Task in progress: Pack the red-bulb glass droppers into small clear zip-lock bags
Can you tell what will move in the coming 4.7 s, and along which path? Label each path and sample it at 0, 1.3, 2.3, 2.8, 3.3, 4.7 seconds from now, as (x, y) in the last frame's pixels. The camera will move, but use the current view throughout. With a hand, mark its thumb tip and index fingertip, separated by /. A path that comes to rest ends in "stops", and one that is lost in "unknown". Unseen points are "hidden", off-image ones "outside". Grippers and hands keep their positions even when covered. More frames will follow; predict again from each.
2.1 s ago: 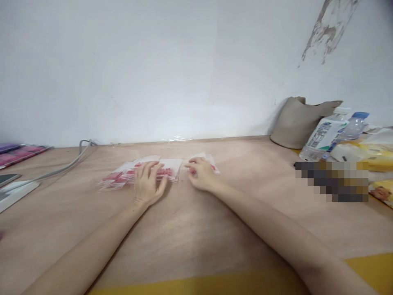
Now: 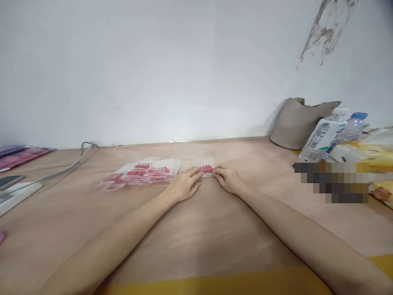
clear zip bag of red-bulb droppers: (204, 166) (199, 174) (200, 173) (201, 175) (203, 175) (244, 166)
clear zip bag of red-bulb droppers: (161, 169) (161, 169) (161, 169) (161, 169) (161, 169) (186, 161)
left hand: (199, 183)/(204, 175) (197, 184)/(201, 184) (205, 182)/(204, 184) (192, 185)/(190, 188) (198, 190)/(194, 184) (184, 165)/(190, 159)
right hand: (215, 174)/(210, 176) (214, 182)/(214, 185) (214, 180)/(215, 184) (217, 181)/(217, 184) (211, 191)/(210, 182) (230, 177)/(229, 169)

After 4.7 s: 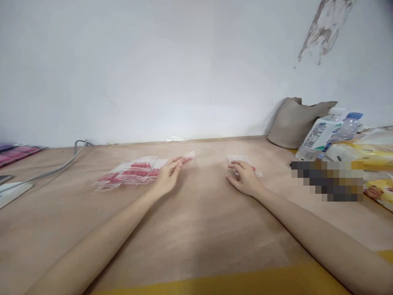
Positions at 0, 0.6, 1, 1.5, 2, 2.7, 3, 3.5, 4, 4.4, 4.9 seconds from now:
clear zip bag of red-bulb droppers: (184, 160) (198, 172) (198, 173) (198, 171) (197, 172) (197, 173) (200, 174) (225, 161) (237, 165) stops
clear zip bag of red-bulb droppers: hidden (163, 169) (163, 169) (163, 169) (163, 169) (163, 169) (163, 169) (165, 170) (171, 171) (192, 174) (194, 173)
left hand: (182, 164)/(187, 159) (193, 191)/(197, 179) (193, 190)/(197, 180) (210, 183)/(210, 183) (207, 181)/(205, 183) (187, 184)/(184, 188) (191, 185)/(187, 188) (172, 181)/(170, 168) (177, 182)/(178, 173) (195, 188)/(198, 173) (187, 189)/(192, 186)
right hand: (228, 177)/(227, 168) (214, 181)/(214, 182) (213, 180)/(215, 183) (213, 180)/(215, 183) (212, 180)/(214, 183) (216, 180)/(217, 184) (210, 183)/(203, 175) (236, 166)/(226, 159) (234, 175)/(232, 169) (200, 190)/(195, 182) (212, 188)/(206, 185)

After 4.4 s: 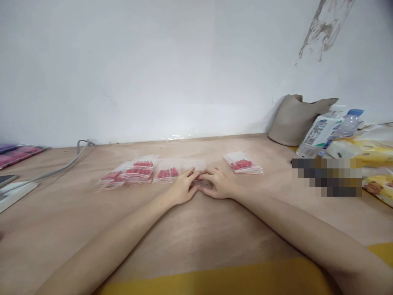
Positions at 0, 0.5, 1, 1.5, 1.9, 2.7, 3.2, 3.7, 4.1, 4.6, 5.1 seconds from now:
clear zip bag of red-bulb droppers: (194, 171) (196, 170) (200, 168) (199, 168) (200, 168) (199, 169) (209, 165) (238, 160) (235, 161) (237, 163) (238, 163)
clear zip bag of red-bulb droppers: (168, 170) (168, 170) (168, 170) (168, 170) (168, 170) (168, 170) (169, 170) (188, 169) (196, 170) stops
left hand: (197, 186)/(200, 171) (189, 187)/(194, 184) (195, 185)/(196, 182) (210, 178)/(211, 179) (210, 177)/(208, 181) (188, 180)/(186, 184) (184, 184)/(181, 169) (197, 183)/(196, 172) (196, 186)/(196, 170) (196, 186)/(201, 175) (192, 182)/(196, 176)
right hand: (202, 188)/(197, 180) (214, 185)/(208, 182) (215, 178)/(213, 180) (214, 177)/(214, 178) (214, 177)/(214, 179) (216, 176)/(216, 179) (226, 169)/(217, 168) (253, 170)/(249, 166) (239, 171)/(231, 167) (230, 178)/(226, 172) (208, 178)/(208, 179)

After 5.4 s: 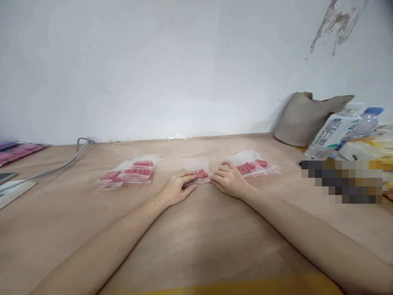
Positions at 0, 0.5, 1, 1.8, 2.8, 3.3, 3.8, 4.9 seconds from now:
clear zip bag of red-bulb droppers: (197, 170) (197, 168) (197, 169) (198, 170) (245, 163) stops
clear zip bag of red-bulb droppers: (145, 161) (145, 161) (145, 161) (145, 161) (146, 161) (188, 169) (198, 171) (198, 171)
left hand: (196, 184)/(200, 177) (209, 180)/(210, 181) (209, 179)/(207, 182) (188, 180)/(184, 184) (147, 166)/(151, 163) (192, 182)/(195, 176) (194, 190)/(201, 182) (208, 183)/(211, 183)
right hand: (212, 178)/(213, 180) (213, 177)/(215, 181) (214, 177)/(215, 182) (216, 177)/(217, 181) (258, 169)/(254, 166) (229, 186)/(225, 181) (217, 188)/(208, 179) (213, 181)/(214, 183)

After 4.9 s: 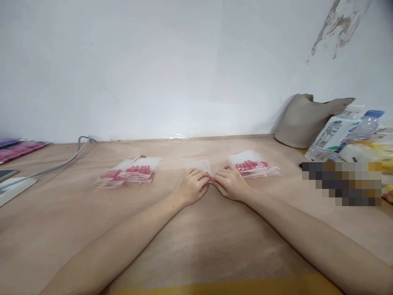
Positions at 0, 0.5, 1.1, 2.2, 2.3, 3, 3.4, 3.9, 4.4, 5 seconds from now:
clear zip bag of red-bulb droppers: (199, 171) (198, 172) (199, 174) (233, 163) (234, 163) (239, 165) stops
clear zip bag of red-bulb droppers: (144, 166) (144, 166) (144, 166) hidden hidden (197, 175) stops
left hand: (209, 183)/(211, 183) (209, 182)/(209, 186) (188, 185)/(187, 188) unknown
right hand: (213, 181)/(215, 183) (213, 182)/(214, 184) (215, 181)/(215, 185) (244, 170)/(243, 169) (245, 171)/(243, 169) (225, 190)/(219, 181) (213, 186)/(211, 188) (216, 187)/(211, 189) (215, 185)/(209, 183) (213, 182)/(212, 185)

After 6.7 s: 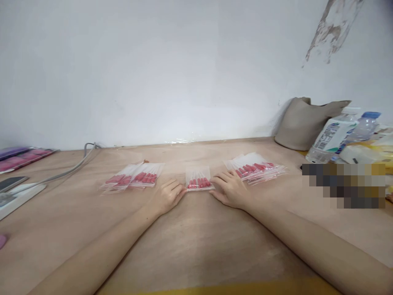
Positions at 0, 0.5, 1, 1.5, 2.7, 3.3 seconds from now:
clear zip bag of red-bulb droppers: (198, 179) (225, 166) (236, 169) stops
clear zip bag of red-bulb droppers: (148, 175) (150, 176) (193, 179) (200, 179) stops
left hand: (187, 189)/(186, 192) (154, 190)/(158, 171) (192, 194)/(194, 177) (196, 196)/(198, 180) (210, 187)/(212, 188) (197, 188)/(197, 191)
right hand: (212, 188)/(210, 185) (240, 171)/(233, 170) (232, 186)/(232, 182) (212, 191)/(210, 188) (215, 186)/(216, 187) (215, 185)/(216, 188)

